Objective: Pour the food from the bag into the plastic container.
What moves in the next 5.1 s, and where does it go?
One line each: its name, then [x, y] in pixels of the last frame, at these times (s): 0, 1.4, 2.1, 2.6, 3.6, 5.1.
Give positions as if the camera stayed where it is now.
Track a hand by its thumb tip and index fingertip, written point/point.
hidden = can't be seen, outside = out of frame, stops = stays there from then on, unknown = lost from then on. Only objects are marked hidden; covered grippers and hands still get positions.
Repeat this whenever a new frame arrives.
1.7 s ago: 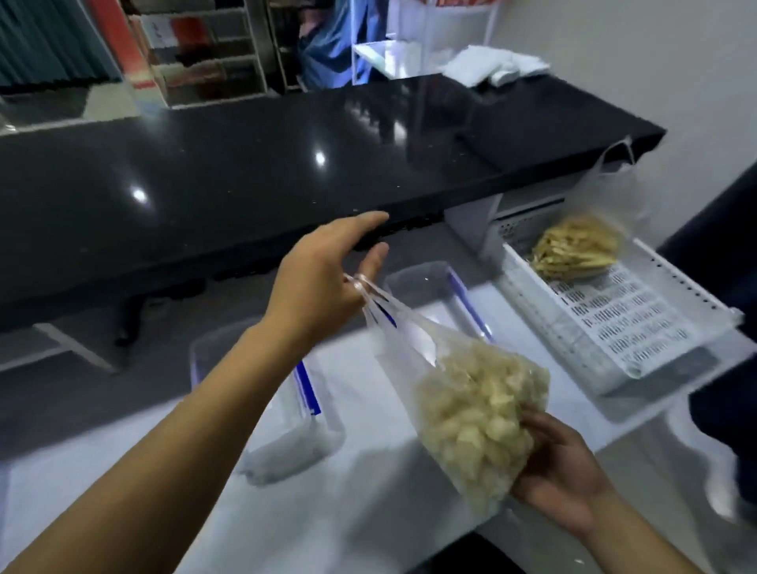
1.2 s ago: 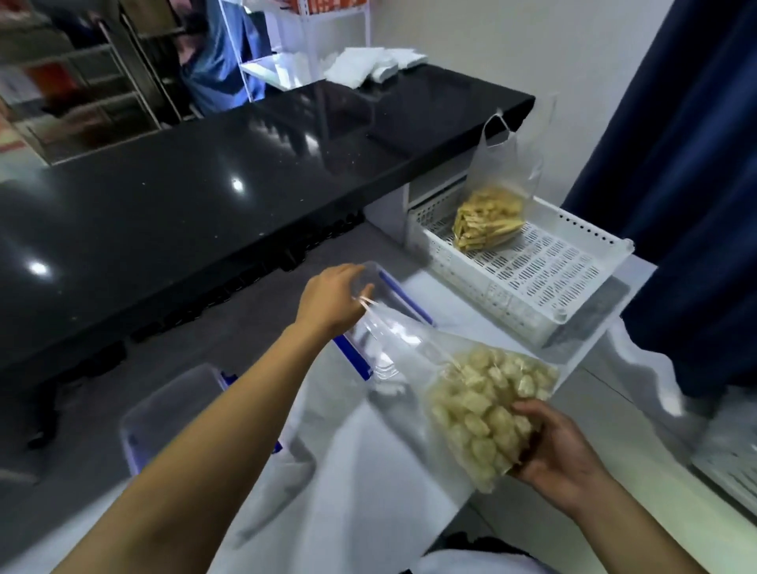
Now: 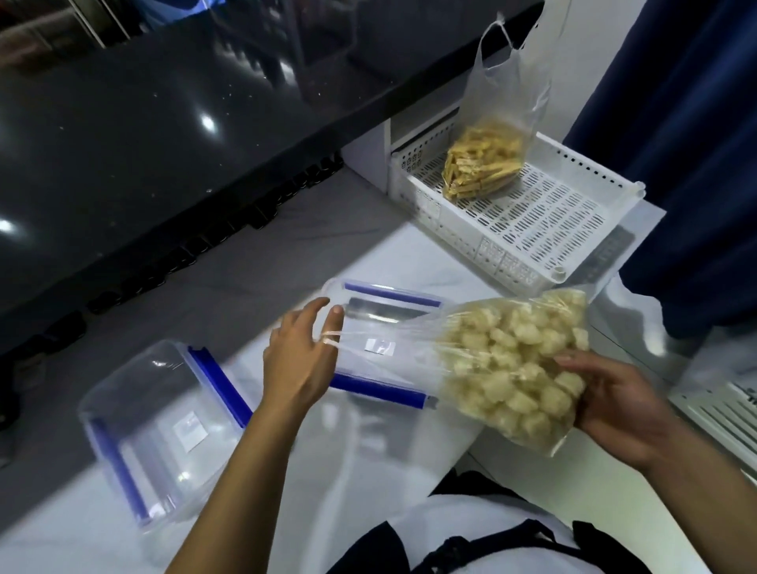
clear plastic bag for pale food puffs: [497, 365] [463, 333] [472, 327] [457, 324] [428, 321] [415, 301]
clear container with blue latches: [384, 343] [390, 354] stops
pale food puffs: [515, 367] [472, 330] [453, 337] [424, 339] [387, 352] [387, 352]
left hand: [335, 305]/[329, 296] [337, 319]/[328, 288] [338, 318]/[327, 287] [353, 339]/[329, 291] [388, 246]/[393, 240] [339, 292]/[343, 237]
right hand: [555, 363]/[527, 346] [524, 306]/[515, 287] [518, 301]/[507, 275] [489, 296]/[485, 258] [428, 341]/[430, 316] [480, 291]/[496, 240]

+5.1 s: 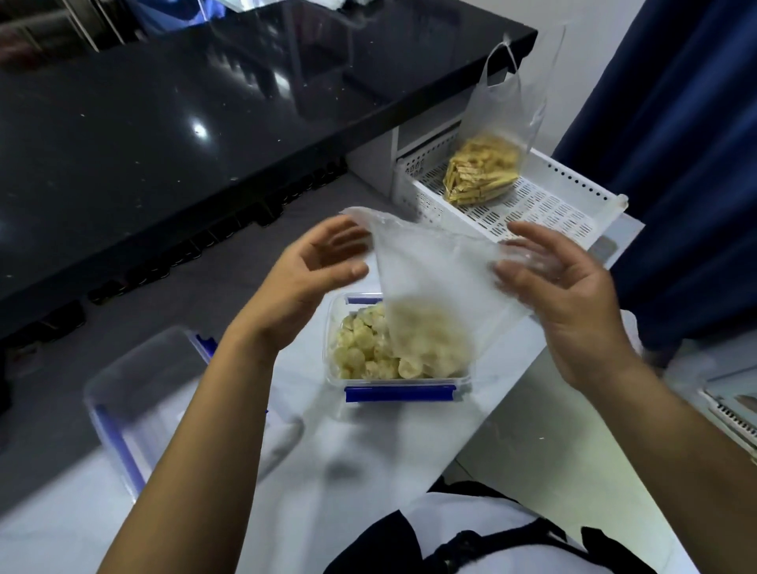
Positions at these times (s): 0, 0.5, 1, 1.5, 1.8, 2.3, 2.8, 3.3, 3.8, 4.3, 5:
clear plastic bag for pale food puffs: [435, 284] [442, 260] [410, 224] [388, 196] [383, 191] [477, 283] [553, 275] [522, 232] [512, 248] stops
left hand: [366, 274]/[365, 226] [396, 266]/[397, 252] [366, 244]/[360, 240] [339, 225]/[335, 217] [326, 224]/[326, 215] [392, 322]/[391, 309] [495, 296]/[515, 280] [543, 232]/[536, 220] [537, 236]/[510, 219] [533, 249]/[507, 219] [545, 230]/[533, 196]
right hand: [500, 271]/[510, 230] [501, 298]/[502, 289] [478, 273]/[481, 263] [473, 247]/[478, 236] [477, 237]/[482, 227] [583, 321]/[577, 311] [651, 262]/[646, 251] [579, 200]/[580, 191] [541, 244]/[518, 212] [534, 246]/[514, 210] [552, 219]/[526, 188]

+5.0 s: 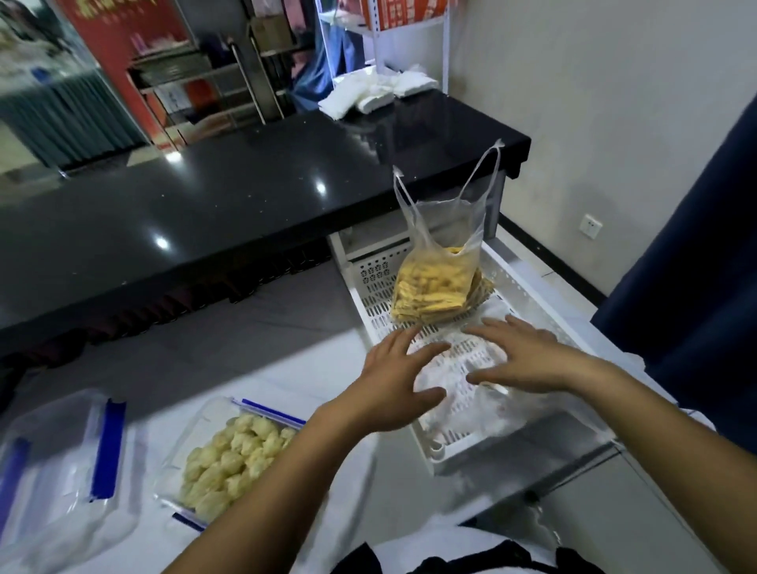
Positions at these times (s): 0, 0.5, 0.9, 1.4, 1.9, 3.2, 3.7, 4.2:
clear plastic bag for yellow sticks: [440, 270] [440, 270] [440, 269] [431, 281] [437, 257] hidden [231, 436] outside
yellow food sticks: [436, 286] [436, 286] [439, 287] [430, 293] [436, 276] hidden [265, 440] outside
left hand: [444, 386]/[449, 337] [376, 216]/[372, 151] [411, 160]/[406, 159] [405, 163]/[413, 152] [423, 184]/[402, 134] unknown
right hand: [464, 373]/[459, 322] [468, 190]/[472, 186] [450, 160]/[441, 166] [385, 199]/[394, 202] [422, 99]/[429, 162] unknown

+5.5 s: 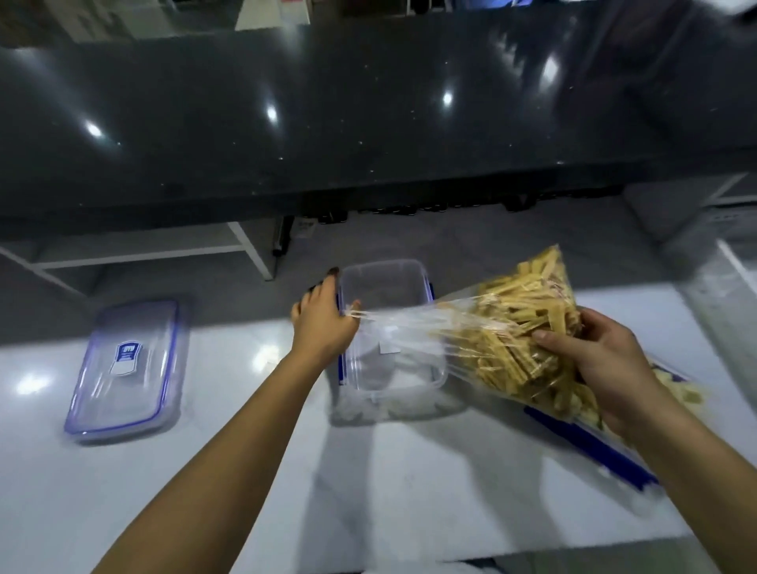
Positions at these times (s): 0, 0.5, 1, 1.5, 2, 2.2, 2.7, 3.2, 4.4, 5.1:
clear plastic bag for yellow sticks: [503, 335] [485, 361] [486, 393] [479, 392] [454, 377] [452, 375] [439, 361] [440, 344] [377, 370] [399, 377]
yellow food sticks: [518, 335] [505, 362] [510, 393] [495, 395] [466, 376] [462, 374] [450, 361] [446, 346] [369, 397] [384, 402]
left hand: [357, 298]/[333, 265] [343, 321]/[342, 280] [344, 340]/[343, 296] [346, 340]/[343, 295] [345, 343]/[345, 295] [346, 342]/[344, 295] [345, 343]/[344, 294] [348, 343]/[345, 295] [395, 294]/[414, 281] [355, 285]/[353, 296]
right hand: [532, 334]/[535, 314] [521, 347]/[517, 329] [516, 397]/[531, 358] [520, 383]/[531, 357] [499, 368]/[501, 349] [498, 365]/[499, 349] [485, 354]/[484, 336] [475, 331]/[476, 316] [404, 374]/[390, 354] [479, 435]/[481, 429]

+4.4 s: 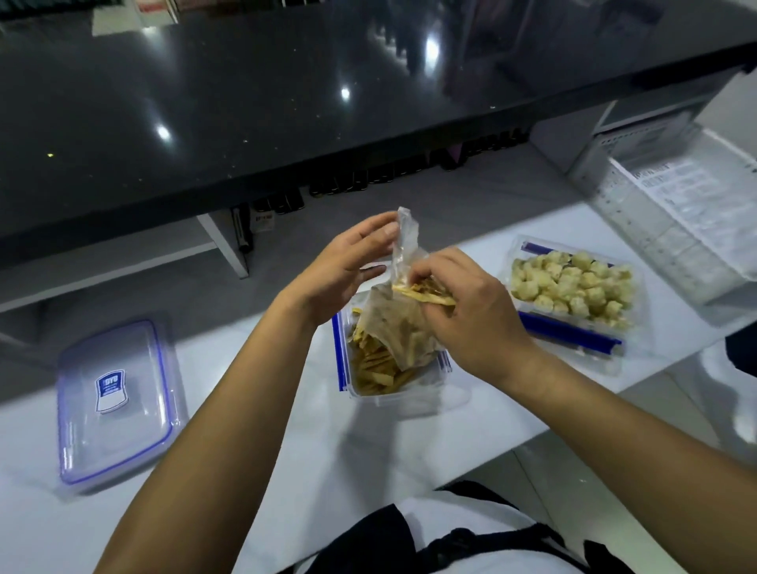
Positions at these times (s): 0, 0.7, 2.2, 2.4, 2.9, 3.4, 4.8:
clear plastic bag for yellow sticks: [402, 302] [423, 303] [401, 240] [421, 194] [410, 213] [439, 196] [696, 392]
left hand: [398, 234]/[406, 225] [361, 235]/[364, 243] [356, 235]/[363, 231] [359, 200]/[367, 199] [352, 214]/[363, 212] [376, 190]/[384, 190] [637, 365]/[653, 358]
right hand: [425, 299]/[411, 284] [499, 331]/[502, 322] [459, 289]/[460, 285] [482, 247]/[485, 241] [487, 297]/[486, 287] [474, 291]/[484, 257] outside

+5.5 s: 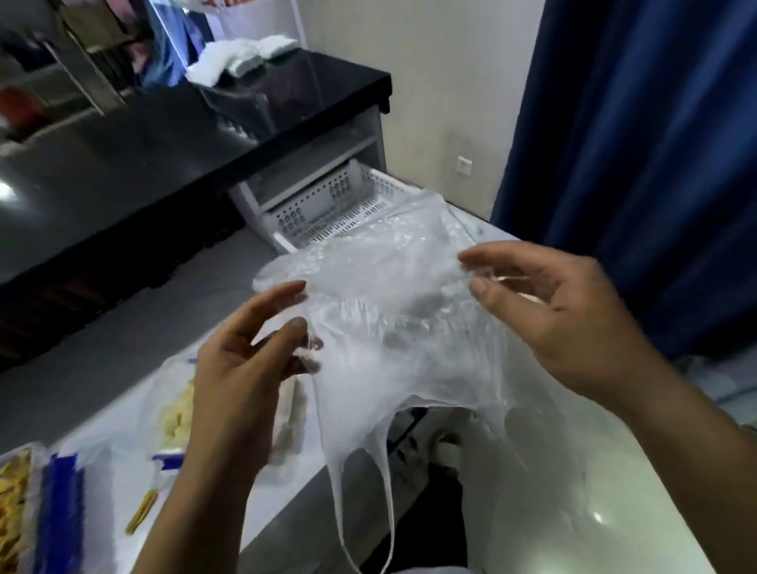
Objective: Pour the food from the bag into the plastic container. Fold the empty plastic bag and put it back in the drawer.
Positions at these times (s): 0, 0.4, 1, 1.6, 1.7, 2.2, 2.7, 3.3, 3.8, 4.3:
clear plastic bag for yellow sticks: [396, 314] [393, 220] [383, 270] [364, 245] [367, 249] [378, 240] [392, 242] [394, 236] [382, 217] [386, 214]
left hand: [303, 324]/[304, 285] [336, 231]/[345, 224] [372, 249]/[364, 228] [326, 219]/[323, 197] [342, 232]/[325, 199] [361, 230]/[348, 220] [373, 242]/[360, 234] [360, 241]/[359, 229] [371, 226]/[338, 198] [389, 226]/[352, 209]
right hand: [471, 281]/[456, 254] [413, 170]/[418, 175] [388, 274]/[377, 243] [370, 241]/[355, 220] [379, 259]/[362, 234] [411, 252]/[378, 238] [431, 225]/[405, 227] [438, 225]/[411, 241] [413, 238]/[392, 225] [413, 242]/[393, 237]

